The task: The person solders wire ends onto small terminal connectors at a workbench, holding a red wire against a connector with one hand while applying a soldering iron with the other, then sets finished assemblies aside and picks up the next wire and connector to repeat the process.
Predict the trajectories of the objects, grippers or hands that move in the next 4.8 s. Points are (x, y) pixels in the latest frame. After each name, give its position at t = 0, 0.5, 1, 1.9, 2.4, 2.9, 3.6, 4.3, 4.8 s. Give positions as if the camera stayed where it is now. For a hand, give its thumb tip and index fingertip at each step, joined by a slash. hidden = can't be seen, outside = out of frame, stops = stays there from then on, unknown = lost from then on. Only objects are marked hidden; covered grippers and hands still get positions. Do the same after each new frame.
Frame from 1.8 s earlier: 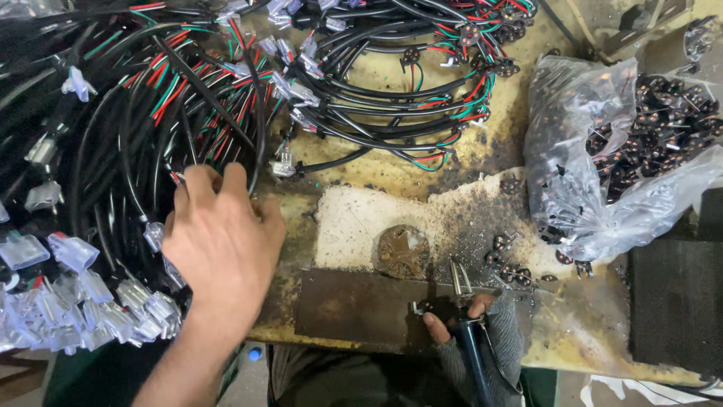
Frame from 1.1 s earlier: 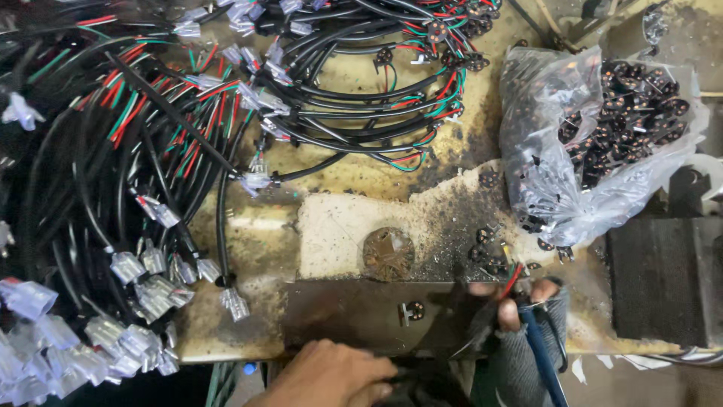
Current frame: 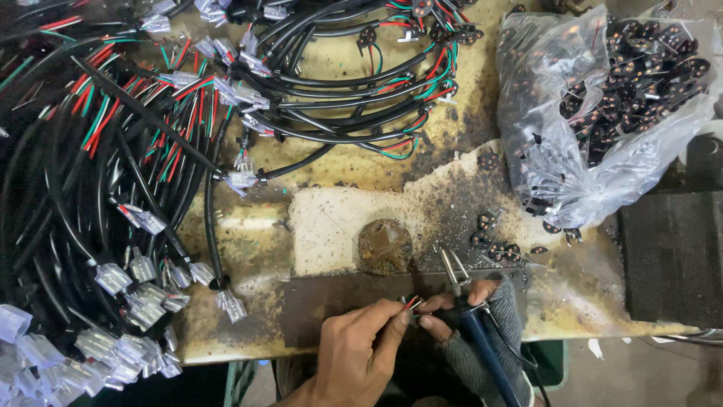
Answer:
blue-handled soldering iron: (472, 326) (477, 329) (480, 324) (481, 327) (451, 335) (480, 367) (467, 376) (472, 385) (485, 378)
black cable with colored wires and clear plug: (392, 317) (406, 322) (410, 324) (358, 295) (375, 319) (387, 328) (394, 327) stops
small round black terminal connector: (412, 302) (412, 302) (412, 302) (412, 302) (410, 308) (406, 316) stops
left hand: (406, 315)/(403, 312) (413, 322)/(406, 325) (419, 326)/(413, 316) (373, 291)/(365, 283) (393, 314)/(382, 312) (399, 331)/(390, 325) (403, 330)/(386, 325) stops
right hand: (427, 321)/(467, 302) (433, 327)/(474, 305) (436, 330)/(482, 304) (441, 321)/(480, 301) (438, 318)/(442, 298) (468, 346)/(477, 336) (456, 359)/(466, 343) (455, 376)/(463, 361) (470, 351)/(473, 348)

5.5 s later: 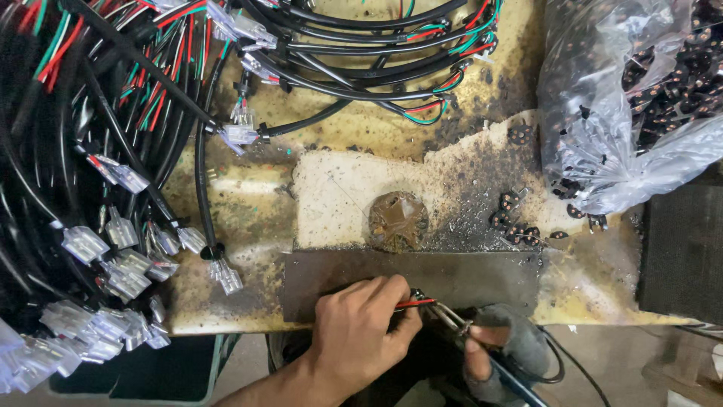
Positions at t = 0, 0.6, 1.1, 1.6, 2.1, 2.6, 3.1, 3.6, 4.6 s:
blue-handled soldering iron: (489, 356) (457, 332) (446, 329) (474, 312) (469, 320) (480, 318) (456, 331) (446, 326) (481, 348)
black cable with colored wires and clear plug: (401, 305) (401, 305) (403, 305) (398, 303) (414, 304) (369, 273) (382, 303) (383, 321) (408, 301)
small round black terminal connector: (416, 296) (416, 296) (416, 296) (408, 289) (400, 282) (391, 275) (411, 302) (409, 293) (414, 298)
left hand: (413, 310)/(398, 301) (414, 310)/(398, 303) (414, 310)/(400, 300) (415, 311)/(407, 298) (417, 312)/(412, 304) (388, 260)/(375, 269) (400, 291)/(387, 300) (412, 307)/(413, 306) (410, 311)/(399, 306)
right hand: (465, 341)/(475, 331) (440, 347)/(453, 331) (444, 350)/(445, 327) (423, 301)/(450, 293) (434, 303)/(466, 292) (433, 300)/(480, 289) (459, 312)/(458, 305) (438, 320)/(438, 309) (459, 336)/(474, 318)

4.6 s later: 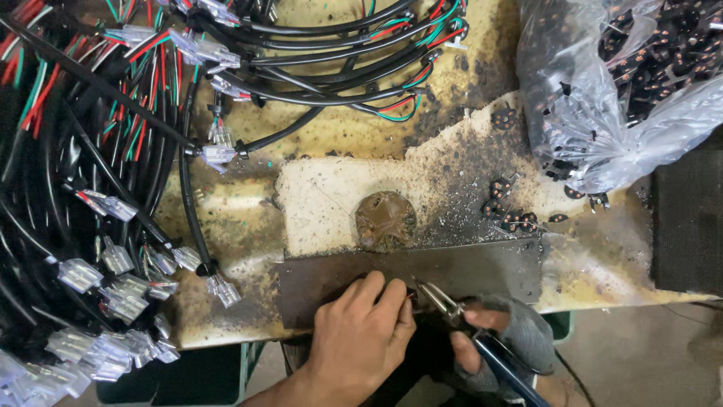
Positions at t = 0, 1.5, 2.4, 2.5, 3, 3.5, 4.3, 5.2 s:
blue-handled soldering iron: (486, 341) (501, 374) (512, 363) (515, 363) (513, 363) (519, 357) (552, 236) (456, 303)
right hand: (463, 331)/(476, 310) (477, 341)/(484, 348) (486, 345)/(492, 329) (484, 335)/(487, 336) (485, 341)/(494, 329) (489, 352)/(496, 334) (594, 191)/(549, 200) (461, 300)/(449, 273)

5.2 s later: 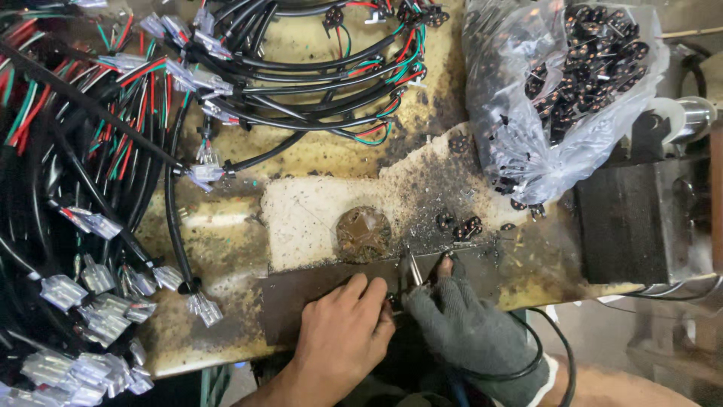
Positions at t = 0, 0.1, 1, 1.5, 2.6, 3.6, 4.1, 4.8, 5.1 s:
blue-handled soldering iron: (429, 305) (462, 305) (451, 307) (446, 303) (457, 296) (476, 294) (467, 295) (461, 298) (452, 303)
black cable with colored wires and clear plug: hidden hidden hidden (325, 329) (308, 103) stops
black cable with colored wires and clear plug: (171, 201) (171, 201) (171, 201) (171, 201) (49, 224) (399, 301) (400, 304) (379, 315) (369, 301)
left hand: (387, 313)/(377, 302) (389, 310)/(377, 301) (389, 310)/(377, 302) (342, 323)/(329, 306) (125, 298)/(69, 276) (405, 306)/(398, 304) (401, 313)/(399, 300) (397, 308)/(393, 299) (377, 287)/(370, 283)
right hand: (433, 303)/(422, 278) (427, 315)/(448, 270) (415, 296)/(447, 284) (409, 300)/(445, 288) (439, 290)/(453, 276) (430, 288)/(466, 268) (426, 300)/(458, 264) (418, 296)/(447, 273) (413, 302)/(446, 281)

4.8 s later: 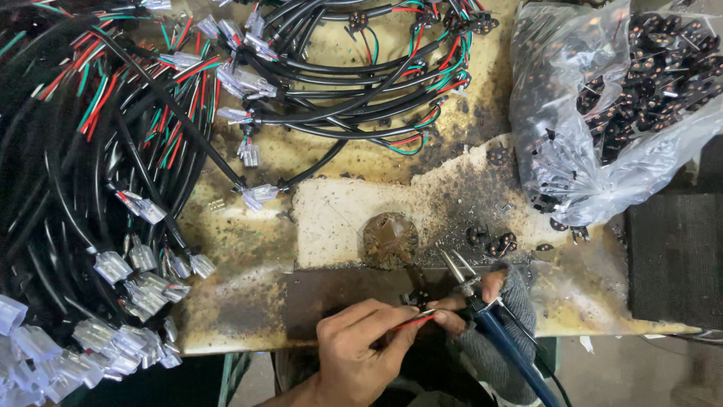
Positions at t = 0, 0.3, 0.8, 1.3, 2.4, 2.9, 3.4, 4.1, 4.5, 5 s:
blue-handled soldering iron: (486, 319) (476, 323) (451, 334) (496, 363) (482, 386) (486, 400) (490, 384) (495, 382) (479, 365) (468, 358)
black cable with colored wires and clear plug: (398, 327) (388, 312) (372, 289) (391, 330) (399, 326) (400, 326) (400, 326) (410, 323) stops
left hand: (416, 323)/(412, 313) (397, 299)/(391, 294) (389, 284)/(379, 279) (410, 326)/(403, 317) (413, 321)/(395, 323) (413, 322)/(395, 321) (415, 322)/(394, 323) (418, 324)/(401, 319) stops
right hand: (440, 311)/(474, 291) (434, 317)/(471, 299) (455, 303)/(447, 311) (472, 344)/(483, 332) (454, 361)/(456, 374) (469, 363)/(475, 390) (479, 357)/(483, 352) (472, 363)/(478, 351) (468, 348)/(472, 352) (445, 363)/(465, 359)

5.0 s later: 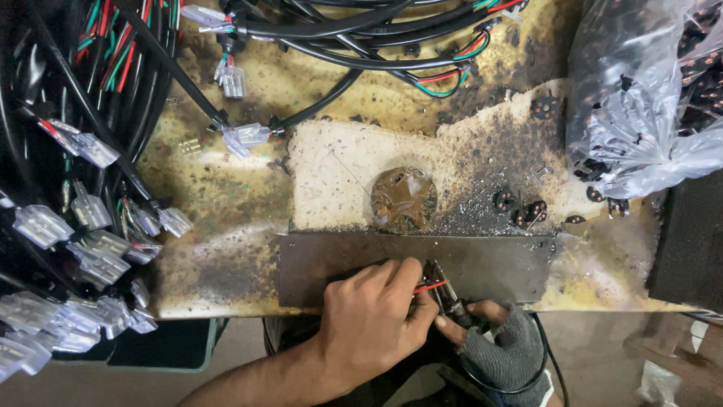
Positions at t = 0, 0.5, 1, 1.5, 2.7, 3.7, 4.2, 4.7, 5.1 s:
blue-handled soldering iron: (468, 323) (463, 323) (475, 312) (478, 302) (444, 304) (477, 331) (476, 336) (469, 338) (467, 344)
black cable with colored wires and clear plug: (417, 292) (417, 291) (408, 284) (414, 283) (376, 294) (390, 286) stops
small round black terminal connector: (426, 279) (426, 279) hidden hidden (411, 274) stops
left hand: (425, 292)/(408, 289) (426, 293)/(408, 289) (424, 298)/(410, 281) (423, 288)/(418, 282) (395, 280)/(386, 286) (408, 283)/(393, 287) stops
right hand: (444, 327)/(464, 323) (453, 334)/(447, 324) (453, 291)/(416, 280) (424, 276)/(461, 265) (464, 270)/(451, 277) (459, 312)/(477, 296) (465, 313)/(475, 303) (457, 312)/(463, 315) (445, 332)/(448, 334)

